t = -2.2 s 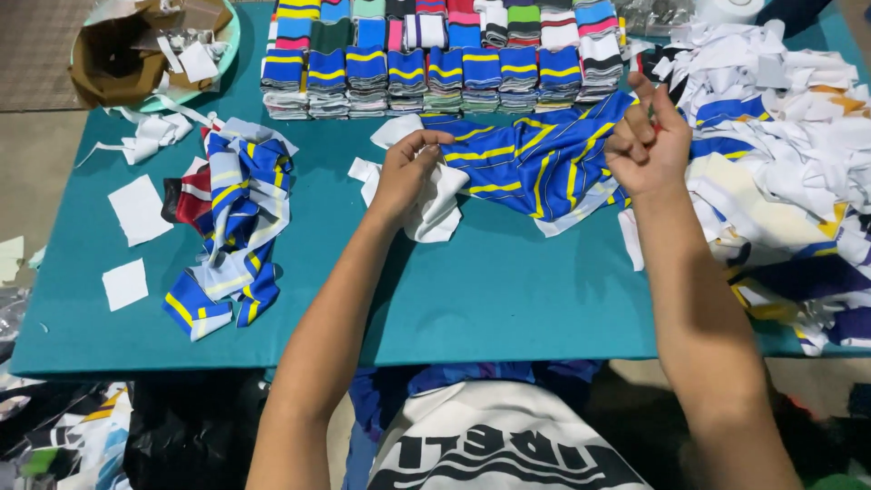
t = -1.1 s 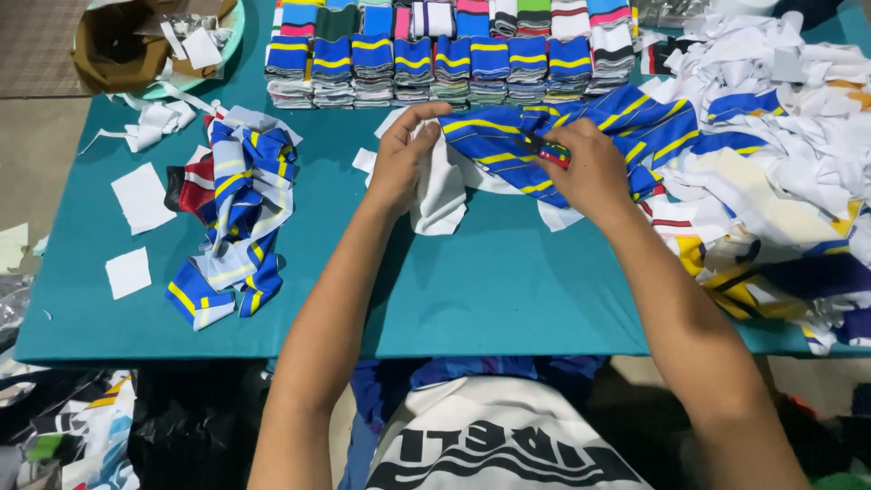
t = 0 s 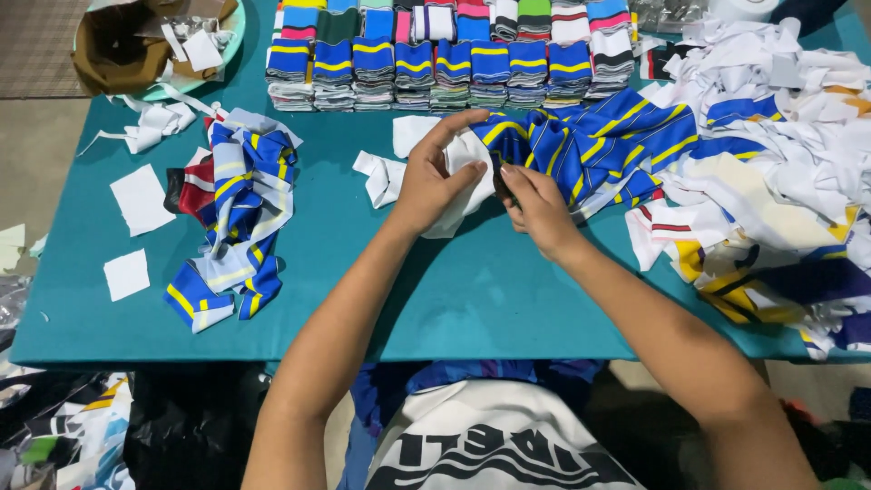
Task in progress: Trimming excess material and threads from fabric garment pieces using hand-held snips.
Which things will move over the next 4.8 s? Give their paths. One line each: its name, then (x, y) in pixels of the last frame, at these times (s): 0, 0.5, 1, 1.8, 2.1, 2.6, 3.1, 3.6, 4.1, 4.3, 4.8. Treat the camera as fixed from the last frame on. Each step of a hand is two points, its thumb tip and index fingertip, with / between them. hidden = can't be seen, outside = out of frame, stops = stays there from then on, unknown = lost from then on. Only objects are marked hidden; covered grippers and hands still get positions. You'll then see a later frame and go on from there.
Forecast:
blue and yellow striped garment piece with white end: (544, 152) (546, 152) (547, 150) (544, 150) (544, 149) (546, 150) (548, 148) (518, 151) (534, 173) (527, 165) (523, 171)
red-handled thread snips: (499, 177) (502, 184) (497, 172) (501, 175) (502, 176) (504, 177) (506, 174) (556, 149) (608, 127) (561, 142) (572, 140)
left hand: (486, 164)/(485, 110) (481, 161)/(476, 102) (490, 169)/(479, 100) (498, 183)/(485, 102) (497, 182)/(484, 99) (498, 191)/(489, 99) (494, 182)/(482, 97) (402, 109)/(387, 74) (467, 150)/(475, 129) (442, 140)/(439, 97) (422, 119)/(425, 109)
right hand: (503, 163)/(499, 200) (504, 162)/(500, 198) (504, 162)/(498, 197) (506, 160)/(506, 202) (507, 158)/(505, 199) (506, 158)/(501, 196) (511, 154)/(500, 189) (544, 155)/(554, 148) (574, 116)/(594, 104) (556, 150)/(561, 136) (541, 148)/(568, 105)

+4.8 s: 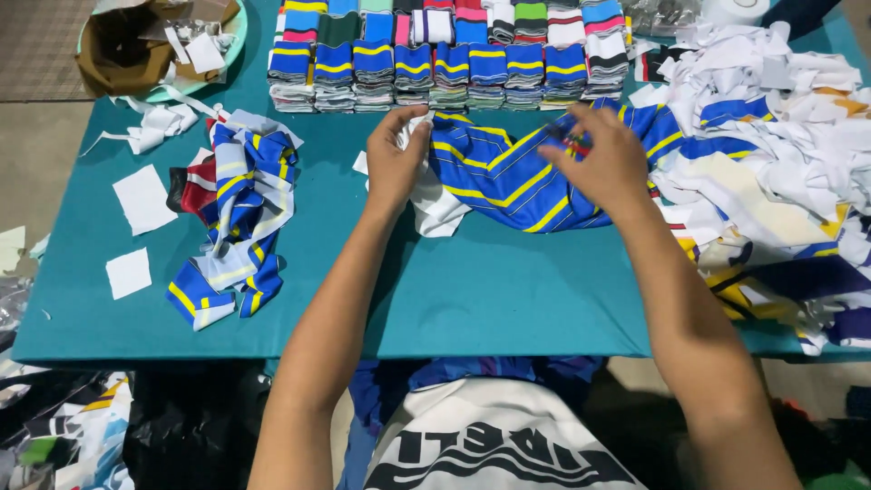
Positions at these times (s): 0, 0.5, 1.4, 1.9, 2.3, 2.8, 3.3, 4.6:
blue and yellow striped garment piece with white end: (524, 171) (531, 159) (537, 170) (528, 172) (530, 169) (524, 173) (533, 162) (552, 155)
red-handled thread snips: (572, 142) (694, 99) (625, 108) (548, 143) (549, 143) (561, 151) (535, 171) (505, 181)
left hand: (424, 121)/(427, 111) (445, 128)/(441, 111) (478, 174)/(492, 158) (485, 176)/(487, 144) (472, 158)/(489, 138) (472, 179)/(492, 150) (471, 178)/(487, 141) (487, 186)/(473, 111)
right hand: (541, 150)/(567, 107) (665, 120)/(682, 88) (614, 118)/(623, 92) (548, 156)/(560, 140) (548, 155)/(557, 135) (537, 154)/(550, 136) (530, 173)/(525, 162) (507, 159)/(503, 201)

